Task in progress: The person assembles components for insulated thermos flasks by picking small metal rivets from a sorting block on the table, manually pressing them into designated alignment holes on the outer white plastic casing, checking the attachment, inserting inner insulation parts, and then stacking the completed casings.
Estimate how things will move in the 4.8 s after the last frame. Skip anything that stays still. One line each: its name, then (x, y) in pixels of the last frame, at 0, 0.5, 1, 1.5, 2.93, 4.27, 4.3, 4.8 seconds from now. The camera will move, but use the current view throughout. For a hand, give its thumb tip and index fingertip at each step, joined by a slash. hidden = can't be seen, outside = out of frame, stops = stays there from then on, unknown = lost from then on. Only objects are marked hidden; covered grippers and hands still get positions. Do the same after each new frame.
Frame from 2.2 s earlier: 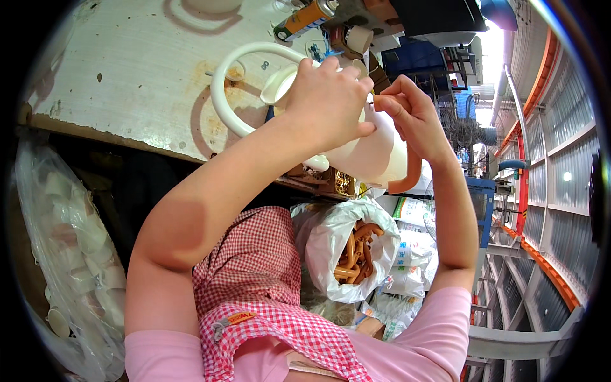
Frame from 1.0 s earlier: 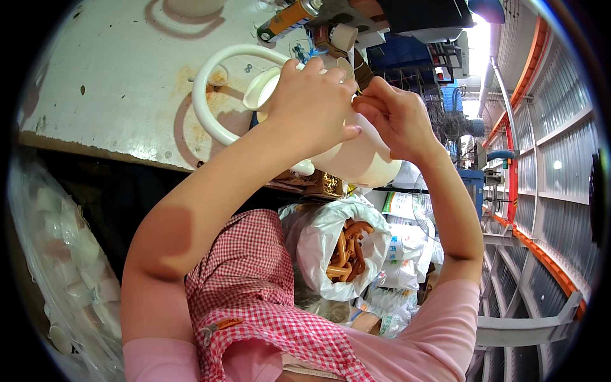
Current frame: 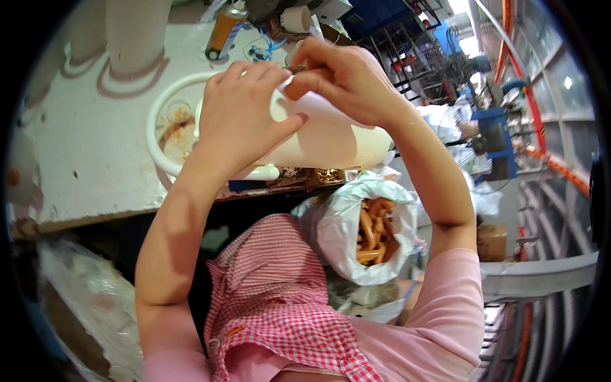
white plastic thermos casing: (305, 132) (325, 118) (231, 126) (176, 234) (211, 232) (210, 226) stops
orange plastic handle: (320, 65) (346, 58) (228, 10) (119, 184) (143, 190) (140, 180) (140, 181) (144, 188)
left hand: (297, 116)/(286, 76) (338, 73)/(319, 57) (190, 24)/(169, 30) (103, 228)/(88, 223) (129, 232)/(102, 217) (121, 227)/(92, 212) (121, 226)/(92, 212) (129, 230)/(99, 216)
right hand: (317, 79)/(322, 65) (374, 122)/(369, 118) (339, 172)/(338, 170) (315, 164)/(318, 164) (292, 93)/(284, 88) (292, 154)/(292, 149) (293, 154)/(293, 150) (314, 106)/(316, 102)

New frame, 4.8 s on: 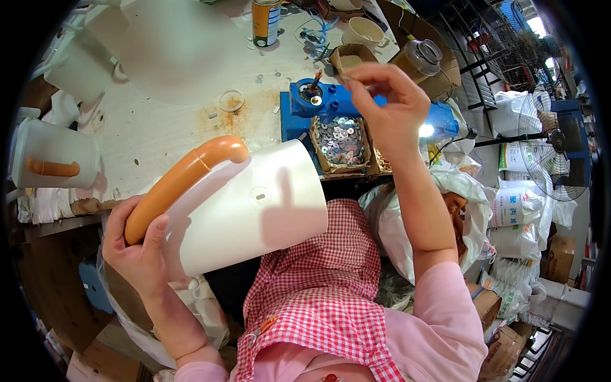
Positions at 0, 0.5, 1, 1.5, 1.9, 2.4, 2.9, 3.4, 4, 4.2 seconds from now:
white plastic thermos casing: (243, 210) (241, 210) (225, 127) (279, 94) (274, 107) (268, 115) (263, 116) (265, 112) (259, 114) (178, 136)
orange plastic handle: (180, 177) (176, 176) (116, 89) (219, 24) (245, 23) (265, 41) (269, 49) (267, 51) (262, 43) (157, 89)
small silver washer: (344, 76) (319, 72) hidden hidden hidden hidden hidden hidden hidden hidden
left hand: (163, 212)/(141, 200) (161, 211)/(138, 200) (115, 110)/(93, 103) (208, 42)/(183, 34) (245, 38)/(215, 37) (289, 46)/(271, 50) (295, 60)/(269, 56) (295, 64)/(265, 59) (283, 57)/(279, 52) (182, 89)/(185, 84)
right hand: (350, 85)/(351, 80) (330, 84)/(334, 81) (306, 120)/(286, 106) (356, 99)/(335, 86) (348, 92)/(326, 90) (337, 81)/(318, 82) (335, 80)/(319, 78) (333, 80)/(319, 76) (341, 86)/(344, 83) (370, 241)/(376, 238)

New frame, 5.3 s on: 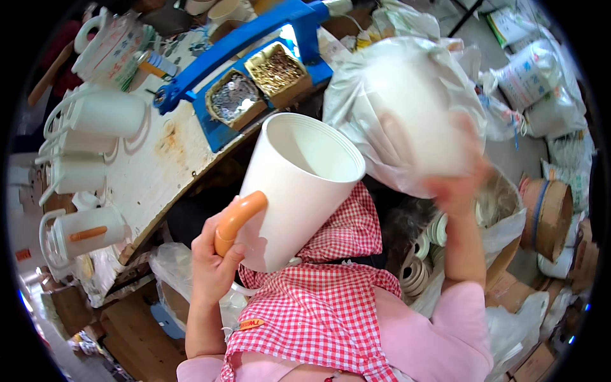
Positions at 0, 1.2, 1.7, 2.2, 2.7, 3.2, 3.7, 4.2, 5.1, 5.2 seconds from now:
white plastic thermos casing: (291, 196) (190, 241) (84, 238) (91, 228) stops
orange plastic handle: (237, 216) (124, 284) (86, 234) (89, 231) stops
white plastic thermos casing: (107, 113) (107, 113) (107, 113) (104, 109) (179, 210) (259, 233) stops
round white base cap: (425, 119) (318, 106) (133, 220) stops
small brass rivet: hidden hidden hidden hidden hidden hidden hidden (187, 78) (147, 88) (146, 88)
left hand: (245, 239)/(235, 208) (180, 265)/(153, 244) (117, 224)/(114, 223) (67, 113)/(48, 108) (73, 269)/(62, 256) (171, 258)/(169, 246) (176, 247)/(180, 236) (182, 244)/(182, 234) stops
right hand: (422, 179)/(438, 136) (294, 66)/(276, 97) (296, 122)/(290, 136) (260, 171)/(254, 177) (254, 175)/(252, 171) (314, 91)/(313, 86) (301, 73)/(306, 71) (205, 64)/(206, 64) (162, 77)/(165, 75) (176, 79)/(178, 77)

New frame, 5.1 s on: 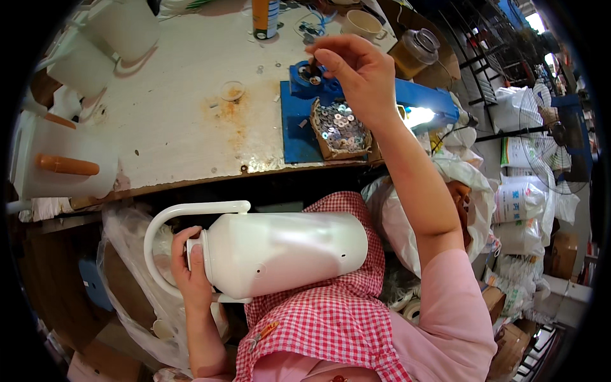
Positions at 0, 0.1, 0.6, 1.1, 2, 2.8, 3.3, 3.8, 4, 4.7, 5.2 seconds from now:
white plastic thermos casing: (282, 253) (282, 254) (284, 253) (282, 252) (198, 161) (345, 86) (347, 90) (362, 86) (364, 91) (360, 83) (349, 94)
orange plastic handle: hidden hidden hidden hidden hidden hidden hidden hidden hidden (464, 214) (393, 38)
left hand: (198, 246)/(198, 231) (197, 248)/(197, 232) (197, 244)/(199, 229) (198, 245)/(199, 231) (92, 227)/(100, 211) (229, 62)/(239, 62) (234, 64)/(245, 66) (312, 53)/(303, 27) (316, 55)/(307, 31) (312, 56)/(302, 30) (340, 77)/(316, 39)
right hand: (324, 54)/(322, 53) (342, 75)/(338, 72) (342, 138)/(340, 133) (339, 54)/(353, 54) (284, 138)/(278, 121) (430, 105)/(427, 93) (431, 107)/(429, 95) (459, 139)/(451, 137) (449, 205)/(447, 209) (462, 216)/(471, 210) (366, 43)/(375, 44)

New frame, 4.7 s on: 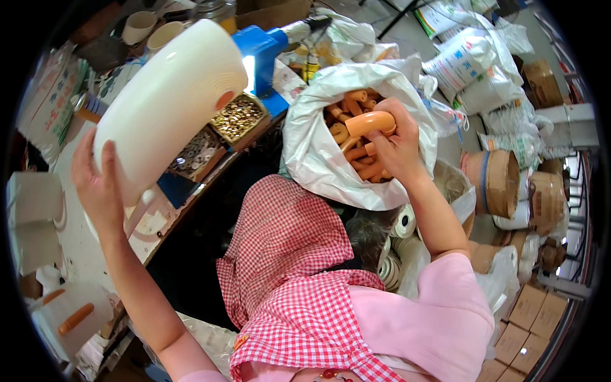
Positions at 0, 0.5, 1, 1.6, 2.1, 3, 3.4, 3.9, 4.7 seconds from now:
white plastic thermos casing: (164, 107) (142, 142) (150, 148) (145, 142) (139, 146) (163, 124) (161, 111) (147, 279) (155, 309)
orange plastic handle: (370, 123) (99, 97) (144, 111) (99, 117) (98, 121) (125, 77) (106, 54) (88, 296) (112, 292)
left hand: (107, 142)/(92, 129) (127, 138)/(100, 127) (128, 135)/(105, 122) (130, 135)/(105, 124) (131, 137)/(102, 125) (122, 113)/(99, 101) (89, 95)/(85, 101) (95, 323)/(93, 322) (123, 298)/(117, 301)
right hand: (370, 126)/(374, 113) (92, 126)/(106, 106) (95, 112)/(112, 102) (102, 134)/(99, 109) (105, 139)/(97, 114) (231, 28)/(241, 22) (237, 37)/(242, 30) (243, 118)/(243, 113) (272, 98)/(272, 85)

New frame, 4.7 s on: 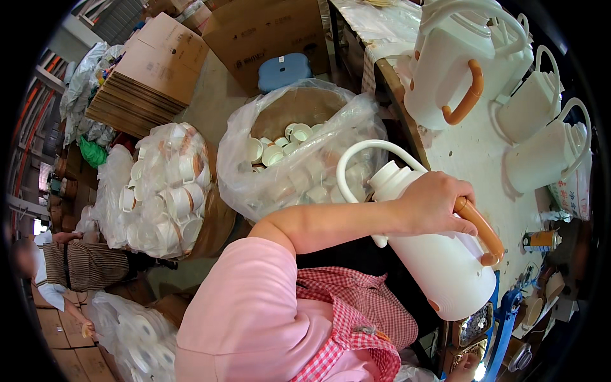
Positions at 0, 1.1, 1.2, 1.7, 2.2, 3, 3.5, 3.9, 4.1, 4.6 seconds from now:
white plastic thermos casing: (437, 250) (445, 247) (443, 246) (442, 245) (439, 248) (439, 244) (442, 242) (526, 275) (527, 277) (518, 274)
orange plastic handle: (480, 227) (454, 190) (451, 188) (455, 188) (452, 190) (451, 187) (455, 184) (553, 239) (552, 242) (543, 238)
left hand: (470, 234)/(466, 209) (438, 186)/(432, 163) (435, 183)/(429, 161) (438, 184)/(434, 161) (438, 185)/(430, 161) (439, 181)/(428, 156) (440, 176)/(433, 154) (547, 228)/(551, 209) (546, 233)/(550, 215) (539, 227)/(540, 211)
right hand: (462, 360)/(467, 359) (531, 292)/(535, 295) (530, 292)/(533, 294) (506, 315)/(508, 315) (478, 304)/(479, 302) (531, 297)/(534, 300) (520, 308)/(522, 311) (518, 317)/(522, 302) (518, 318)/(522, 301) (514, 312)/(515, 298)

